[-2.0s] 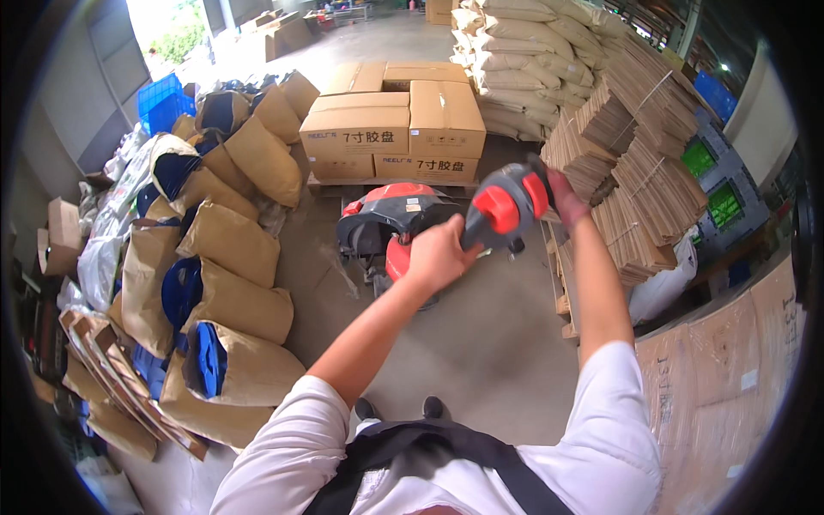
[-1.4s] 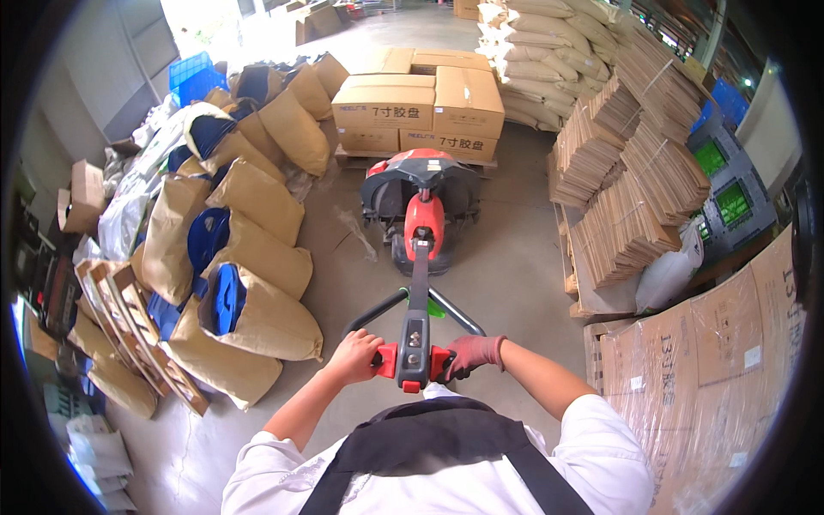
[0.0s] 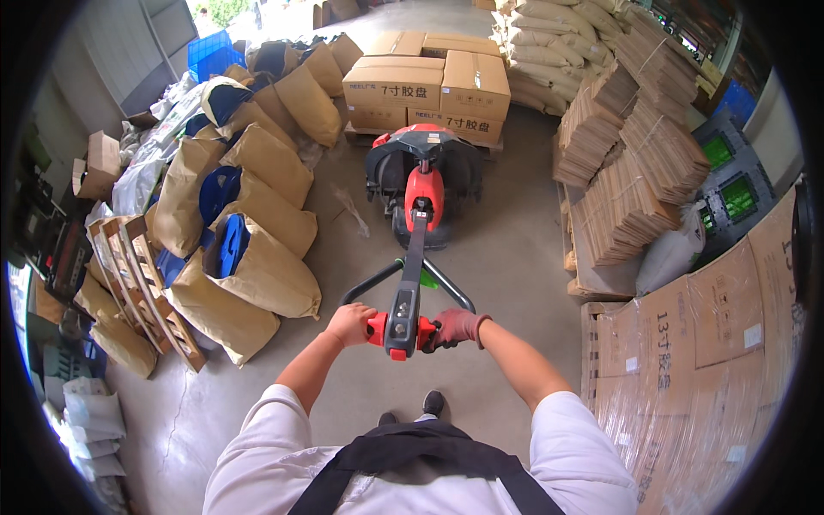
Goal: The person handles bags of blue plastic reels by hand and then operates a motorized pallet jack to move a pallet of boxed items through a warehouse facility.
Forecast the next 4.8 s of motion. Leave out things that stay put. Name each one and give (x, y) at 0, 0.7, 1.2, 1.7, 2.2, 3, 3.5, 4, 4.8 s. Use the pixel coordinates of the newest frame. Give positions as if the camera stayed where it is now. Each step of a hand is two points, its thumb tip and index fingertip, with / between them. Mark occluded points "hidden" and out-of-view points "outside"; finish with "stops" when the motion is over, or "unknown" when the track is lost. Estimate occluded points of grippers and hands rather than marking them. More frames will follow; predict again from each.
red and black motorized pallet jack: (424, 191) (392, 312) (397, 435) outside outside hidden hidden hidden hidden
wooden pallet loaded with cardboard boxes: (426, 88) (407, 140) (421, 217) (406, 344) (412, 472) outside outside outside hidden
left hand: (370, 331)/(371, 322) (359, 452)/(359, 447) outside outside outside unknown
right hand: (431, 351)/(440, 345) (418, 479)/(428, 467) outside outside outside unknown

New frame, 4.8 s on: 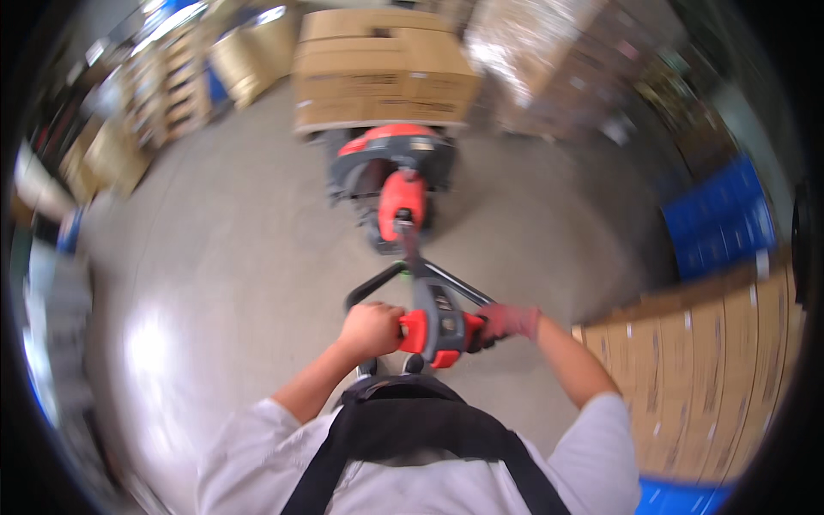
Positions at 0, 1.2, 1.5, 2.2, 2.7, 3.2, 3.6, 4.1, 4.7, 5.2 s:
red and black motorized pallet jack: (402, 196) (333, 331) (299, 337) (366, 349) (246, 483) (122, 464) (78, 418) (53, 361) (32, 261) (48, 190)
wooden pallet loaded with cardboard boxes: (384, 72) (255, 200) (211, 197) (292, 174) (98, 343) (36, 326) (29, 290) (29, 257) (29, 202) (55, 134)
left hand: (397, 335)/(398, 325) (387, 391)/(385, 384) (355, 454)/(356, 443) (364, 470)/(364, 462) outside (107, 431)/(105, 426) (113, 440)/(111, 436) (71, 338)/(71, 336) (72, 325)/(73, 328) (78, 197)/(80, 198)
right hand: (474, 351)/(474, 346) (432, 385)/(422, 377) (445, 465)/(438, 456) (438, 488)/(442, 475) outside (156, 514)/(155, 511) (92, 442)/(94, 443) (62, 370)/(63, 372) (38, 247)/(38, 251) (54, 184)/(52, 188)

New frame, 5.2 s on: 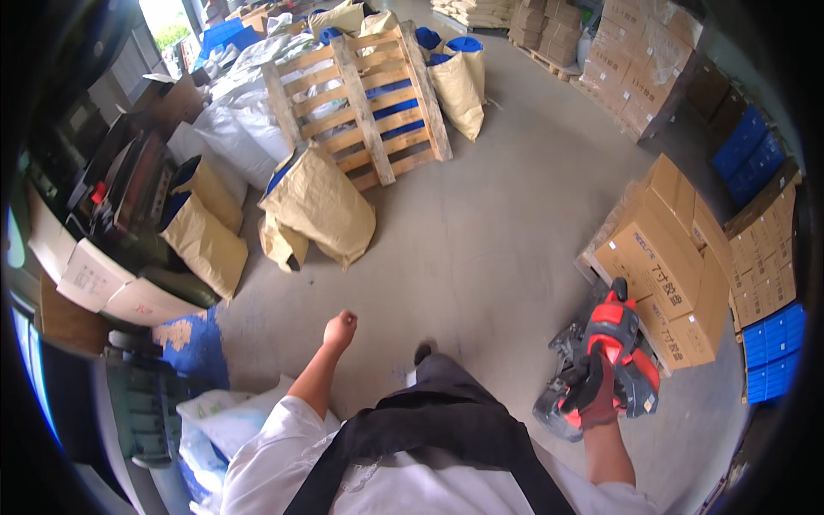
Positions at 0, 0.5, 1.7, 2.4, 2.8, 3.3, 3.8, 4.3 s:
red and black motorized pallet jack: (605, 371) (600, 177) (564, 42) (558, 47) (541, 37) (541, 38) (551, 44) (535, 35)
wooden pallet loaded with cardboard boxes: (667, 260) (653, 111) (615, 22) (616, 24) (601, 19) (600, 11) (613, 20) (601, 13)
left hand: (356, 322)/(354, 322) (361, 242)/(359, 245) (573, 77)/(576, 80) (549, 34)/(550, 45) (544, 33)/(539, 40) (527, 27)/(522, 33) (543, 33)/(537, 38) (557, 39)/(552, 40)
right hand: (594, 352)/(587, 362) (553, 166)/(544, 173) (544, 33)/(526, 33) (494, 26)/(497, 42) (491, 25)/(489, 36) (482, 23)/(481, 38) (503, 27)/(498, 49) (502, 32)/(491, 36)

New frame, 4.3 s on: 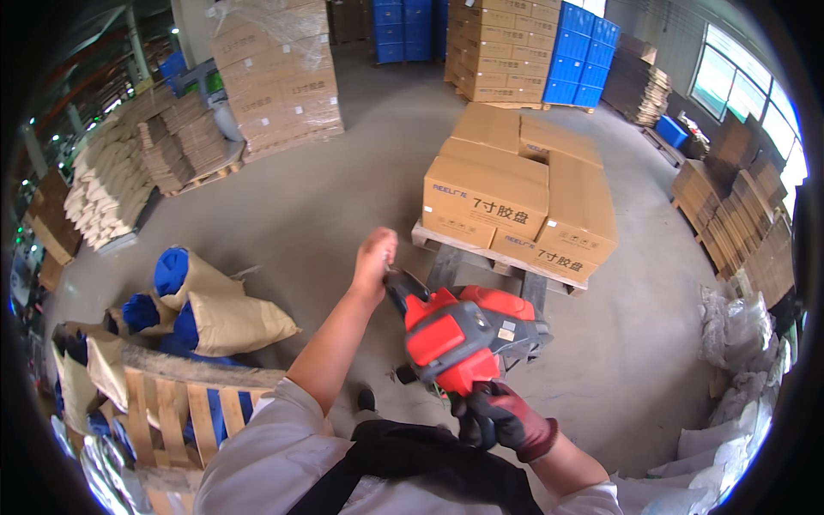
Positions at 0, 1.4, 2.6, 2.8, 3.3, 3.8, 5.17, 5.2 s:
red and black motorized pallet jack: (479, 337) (408, 374) (445, 361) (463, 365) (445, 388) (428, 395) (438, 392) (437, 393)
wooden pallet loaded with cardboard boxes: (518, 193) (466, 213) (492, 215) (508, 223) (496, 253) (475, 283) stops
left hand: (392, 244)/(390, 255) (341, 457)/(343, 459) (331, 294)/(340, 280) (411, 336)/(419, 339) (408, 444)/(387, 430) (391, 458)/(371, 443) (393, 479)/(375, 464) (392, 484)/(375, 469)
right hand: (475, 400)/(459, 413) (349, 409)/(356, 437) (476, 399)/(460, 425) (477, 477)/(467, 473) (472, 511)/(488, 442) (462, 489)/(453, 461) (465, 504)/(467, 485) (465, 503)/(465, 485)

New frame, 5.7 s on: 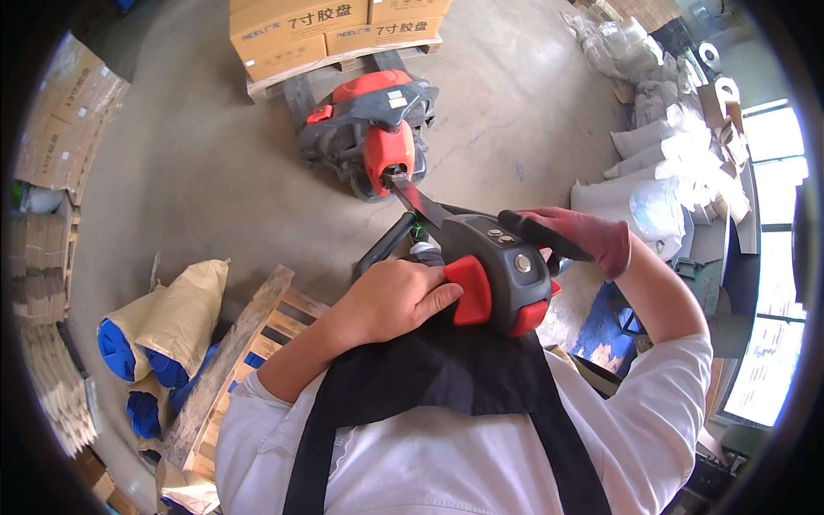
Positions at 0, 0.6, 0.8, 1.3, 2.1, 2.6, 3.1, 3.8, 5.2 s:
red and black motorized pallet jack: (386, 147) (397, 142) (396, 140) (396, 141) (399, 139) (390, 134) (376, 134) (483, 147) (447, 94)
left hand: (460, 291)/(434, 293) (457, 287)/(434, 288) (459, 285)/(438, 284) (458, 283)/(438, 280) (457, 286)/(432, 288) (463, 306)/(435, 287) (465, 327)/(441, 297) (390, 218)/(373, 249) (404, 263)/(399, 276)
right hand: (519, 224)/(505, 226) (561, 280)/(518, 220) (560, 263)/(513, 218) (554, 255)/(509, 212) (566, 298)/(524, 230) (567, 272)/(542, 227) (566, 261)/(539, 257) (525, 205)/(542, 243) (490, 264)/(479, 270)

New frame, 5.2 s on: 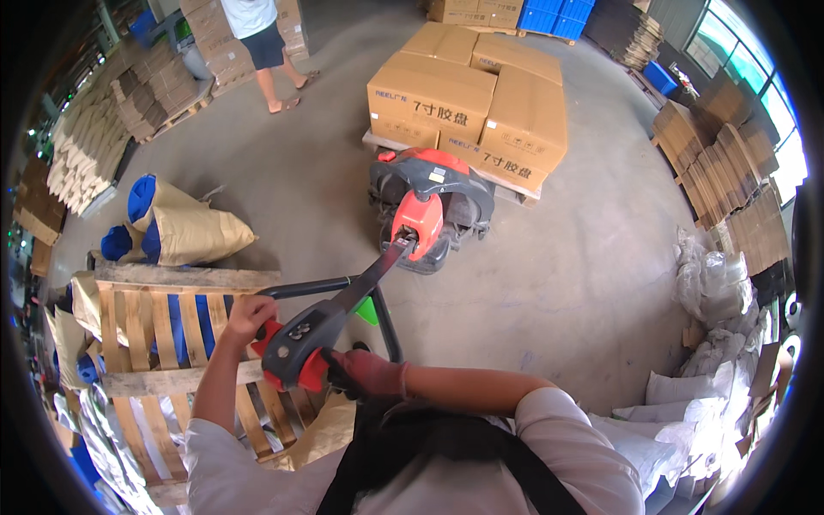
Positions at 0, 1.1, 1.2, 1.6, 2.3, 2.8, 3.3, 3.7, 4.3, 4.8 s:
red and black motorized pallet jack: (420, 219) (390, 171) (388, 170) (395, 158) (403, 154) (385, 160) (386, 155) (407, 152) (411, 153) (441, 156)
wooden pallet loaded with cardboard boxes: (471, 106) (471, 106) (471, 106) (425, 70) (436, 64) (420, 65) (413, 67) (440, 62) (443, 63) (481, 71)
left hand: (276, 307)/(272, 316) (385, 270)/(371, 287) (386, 269)/(372, 284) (391, 262)/(381, 277) (391, 267)/(378, 283) (400, 269)/(392, 287) (394, 276)/(392, 286) (389, 280)/(388, 285) (379, 284)/(375, 291) (364, 242)/(356, 258)
right hand: (331, 371)/(329, 372) (420, 286)/(429, 261) (421, 282)/(429, 261) (425, 273)/(429, 254) (422, 278)/(424, 263) (433, 284)/(434, 267) (423, 285)/(424, 272) (422, 296)/(422, 276) (411, 300)/(414, 277) (433, 271)/(433, 269)

